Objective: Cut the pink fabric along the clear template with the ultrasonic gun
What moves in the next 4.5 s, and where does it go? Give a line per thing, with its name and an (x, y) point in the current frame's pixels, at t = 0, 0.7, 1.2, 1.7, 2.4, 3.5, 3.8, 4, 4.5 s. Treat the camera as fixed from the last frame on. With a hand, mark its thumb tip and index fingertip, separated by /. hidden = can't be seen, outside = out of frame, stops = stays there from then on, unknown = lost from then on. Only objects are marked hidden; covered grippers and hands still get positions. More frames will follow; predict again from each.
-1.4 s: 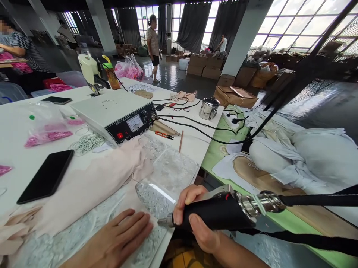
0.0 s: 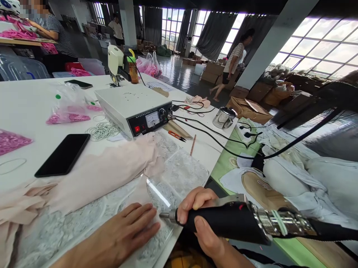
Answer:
black ultrasonic cutting gun: (227, 220) (232, 222) (231, 219) (220, 211) (235, 219) (236, 225) (226, 212) (216, 208) (210, 206)
left hand: (129, 232)/(162, 227) (128, 231)/(160, 226) (128, 233)/(160, 226) (129, 232)/(160, 226) (135, 240)/(163, 232) (137, 232)/(157, 223) stops
right hand: (196, 219)/(195, 209) (204, 221)/(199, 210) (202, 220)/(198, 208) (190, 210)/(188, 198) (204, 218)/(200, 207) (206, 226)/(201, 215) (201, 211)/(195, 202) (189, 207)/(187, 196) (180, 208)/(182, 199)

